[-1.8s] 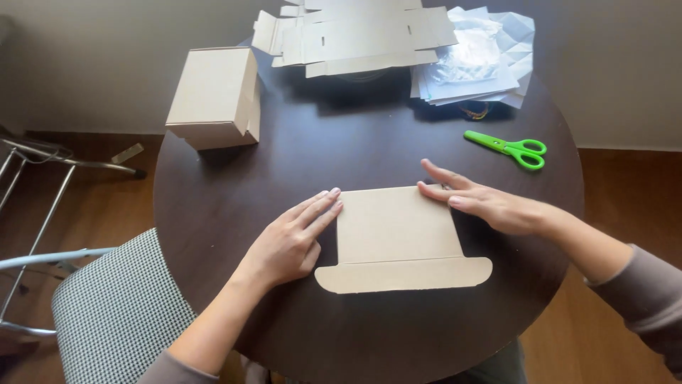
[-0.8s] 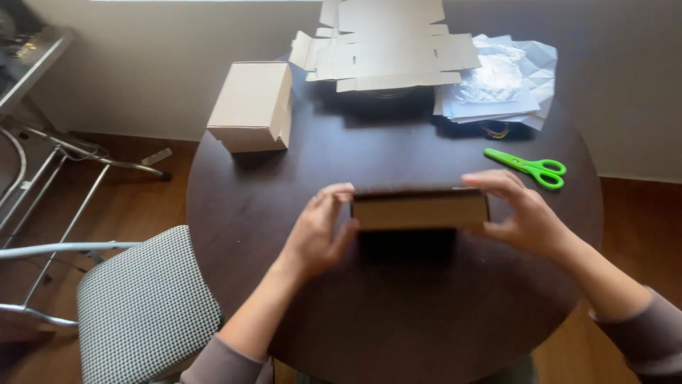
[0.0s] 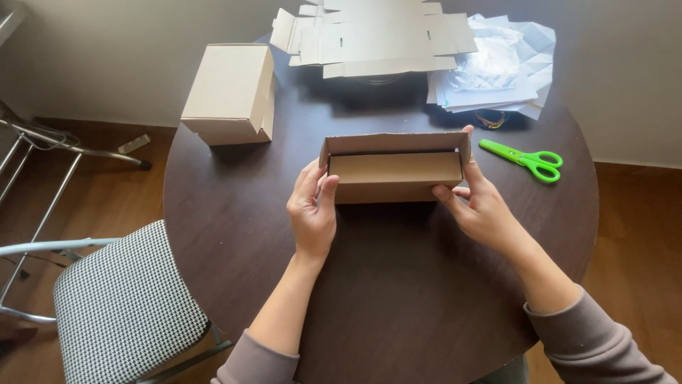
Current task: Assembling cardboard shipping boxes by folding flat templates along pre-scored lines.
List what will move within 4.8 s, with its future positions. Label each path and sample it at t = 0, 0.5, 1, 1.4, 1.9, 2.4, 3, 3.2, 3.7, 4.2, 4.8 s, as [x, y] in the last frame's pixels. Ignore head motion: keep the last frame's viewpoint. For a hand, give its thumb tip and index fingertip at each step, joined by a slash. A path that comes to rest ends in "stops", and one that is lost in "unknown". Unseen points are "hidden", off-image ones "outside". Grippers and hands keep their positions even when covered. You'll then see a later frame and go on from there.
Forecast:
left hand: [333, 178]/[328, 158] [346, 178]/[331, 158] [352, 181]/[330, 160] [366, 185]/[328, 157] [367, 183]/[329, 155] [363, 183]/[325, 153] [362, 183]/[338, 146] [361, 182]/[341, 156] [382, 155]/[367, 149] [394, 140]/[376, 146] [316, 137]/[329, 152]
right hand: [431, 185]/[453, 130] [454, 177]/[470, 127] [477, 152]/[464, 141] [475, 149]/[459, 152] [480, 142]/[462, 154] [474, 147]/[457, 153] [469, 157]/[452, 149] [446, 194]/[451, 155] [433, 161]/[447, 165] [410, 142]/[415, 150] [429, 189]/[433, 148]

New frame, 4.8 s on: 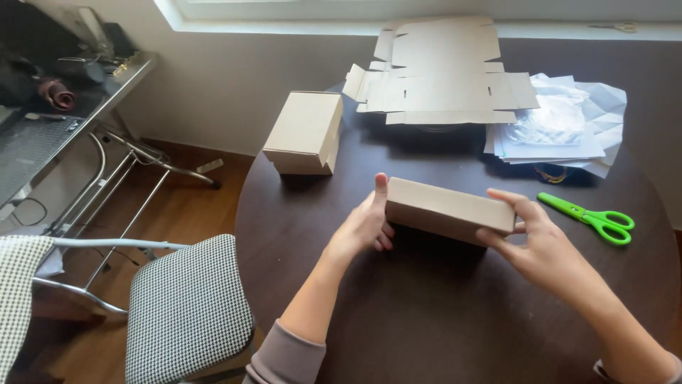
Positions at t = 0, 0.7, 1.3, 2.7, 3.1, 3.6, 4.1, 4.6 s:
small brown cardboard mailer box: [448, 211] [306, 70] [302, 121] stops
die-cut brown cardboard box template: [445, 77] [445, 77] [445, 77] [470, 208] [455, 202] [454, 194] [450, 211] [492, 189]
left hand: [381, 176]/[387, 191] [283, 105]/[224, 88] [384, 147]/[363, 161] [398, 264]/[388, 256] [382, 256]/[341, 229] [416, 277]/[381, 228] [368, 240]/[342, 226] [454, 295]/[457, 228]
right hand: [481, 235]/[487, 197] [506, 224]/[509, 211] [505, 224]/[493, 239] [589, 237]/[577, 236] [541, 269]/[575, 248] [491, 292]/[546, 239] [536, 265]/[570, 244] [593, 254]/[663, 221]

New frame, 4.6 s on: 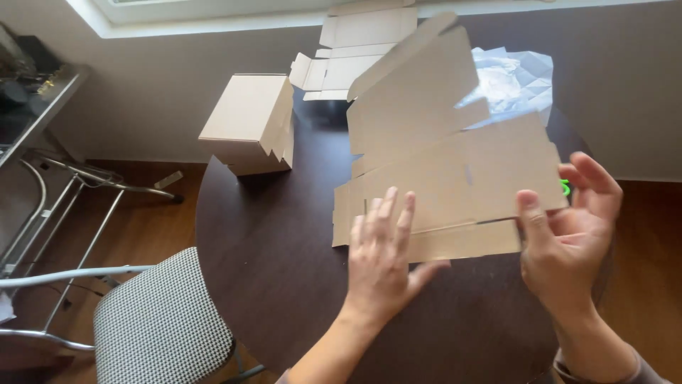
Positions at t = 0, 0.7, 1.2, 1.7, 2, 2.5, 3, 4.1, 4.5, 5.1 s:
die-cut brown cardboard box template: [432, 155] [401, 206] [402, 212] [398, 214] stops
left hand: [413, 261]/[404, 197] [310, 251]/[295, 243] [324, 241]/[306, 247] [359, 242]/[342, 251] [349, 245]/[323, 226] [356, 252]/[340, 225] [344, 245]/[322, 220] [341, 220]/[319, 205] [367, 223]/[352, 201] [320, 246]/[286, 244]
right hand: [522, 200]/[574, 161] [472, 224]/[504, 185] [474, 230]/[505, 209] [467, 232]/[484, 218] [460, 230]/[466, 217] [445, 237]/[451, 222] [452, 240]/[479, 201] [449, 212]/[463, 196] [424, 220]/[426, 199] [503, 240]/[521, 224]

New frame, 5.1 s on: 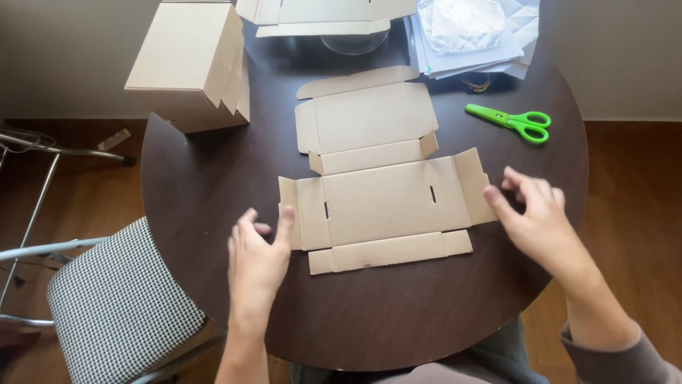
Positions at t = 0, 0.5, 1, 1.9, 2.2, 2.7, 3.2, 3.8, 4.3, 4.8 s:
die-cut brown cardboard box template: [374, 173] [371, 172] [360, 168] [363, 152] [365, 151] [359, 143] [354, 137] [361, 120] [380, 151] [382, 146]
left hand: [290, 209]/[250, 209] [352, 277]/[343, 234] [350, 242]/[348, 226] [328, 234]/[322, 231] [339, 240]/[326, 219] [332, 217]/[320, 207] [313, 201]/[311, 191] [321, 181]/[305, 170] [348, 232]/[331, 202] [350, 222]/[330, 191]
right hand: [487, 191]/[504, 171] [447, 265]/[448, 216] [428, 229]/[433, 215] [420, 216]/[432, 205] [422, 227]/[428, 186] [420, 200]/[424, 178] [419, 194]/[419, 175] [419, 178]/[429, 148] [445, 218]/[446, 191] [445, 218]/[443, 192]

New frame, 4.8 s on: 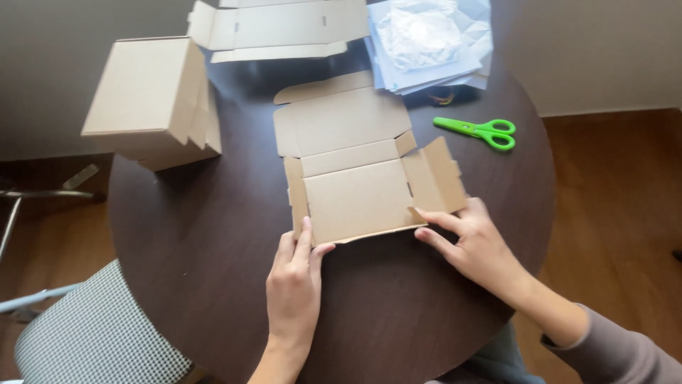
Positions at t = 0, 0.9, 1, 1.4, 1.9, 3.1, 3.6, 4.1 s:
die-cut brown cardboard box template: [354, 170] [340, 195] [343, 195] [343, 198] [344, 184] [352, 189] [352, 188] [353, 184]
left hand: [330, 249]/[306, 220] [314, 281]/[282, 254] [315, 283]/[283, 254] [315, 284]/[284, 256] [323, 269]/[295, 242] [335, 286]/[319, 209] [334, 282]/[313, 217] [335, 279]/[318, 213]
right hand: [423, 235]/[418, 208] [397, 167]/[403, 148] [395, 164]/[410, 126] [290, 197]/[274, 186] [281, 194]/[297, 205] [329, 229]/[317, 226] [435, 167]/[431, 133] [464, 153]/[440, 142]

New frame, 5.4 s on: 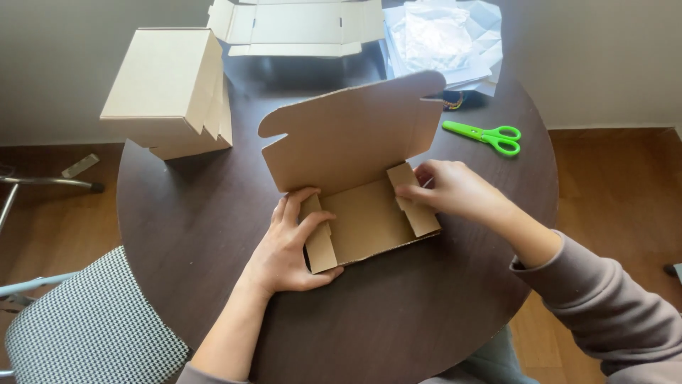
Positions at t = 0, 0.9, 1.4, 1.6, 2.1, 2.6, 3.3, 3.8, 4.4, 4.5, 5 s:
die-cut brown cardboard box template: [360, 181] [355, 179] [355, 179] [358, 180] [362, 173] [364, 176] [356, 158] [369, 162] [372, 177] stops
left hand: [339, 274]/[333, 218] [336, 271]/[332, 213] [335, 272]/[331, 213] [336, 272]/[331, 213] [337, 269]/[332, 210] [342, 271]/[338, 208] [347, 264]/[291, 192] [344, 266]/[331, 196] [339, 226]/[345, 217] [343, 234]/[340, 224] [334, 227]/[333, 235]
right hand: [398, 191]/[414, 183] [391, 182]/[410, 176] [407, 197]/[423, 190] [412, 201]/[427, 190] [422, 190]/[427, 177] [426, 192]/[431, 163] [429, 191]/[422, 156] [450, 204]/[436, 163] [469, 192]/[449, 146] [470, 190]/[448, 147] [474, 182]/[449, 153]

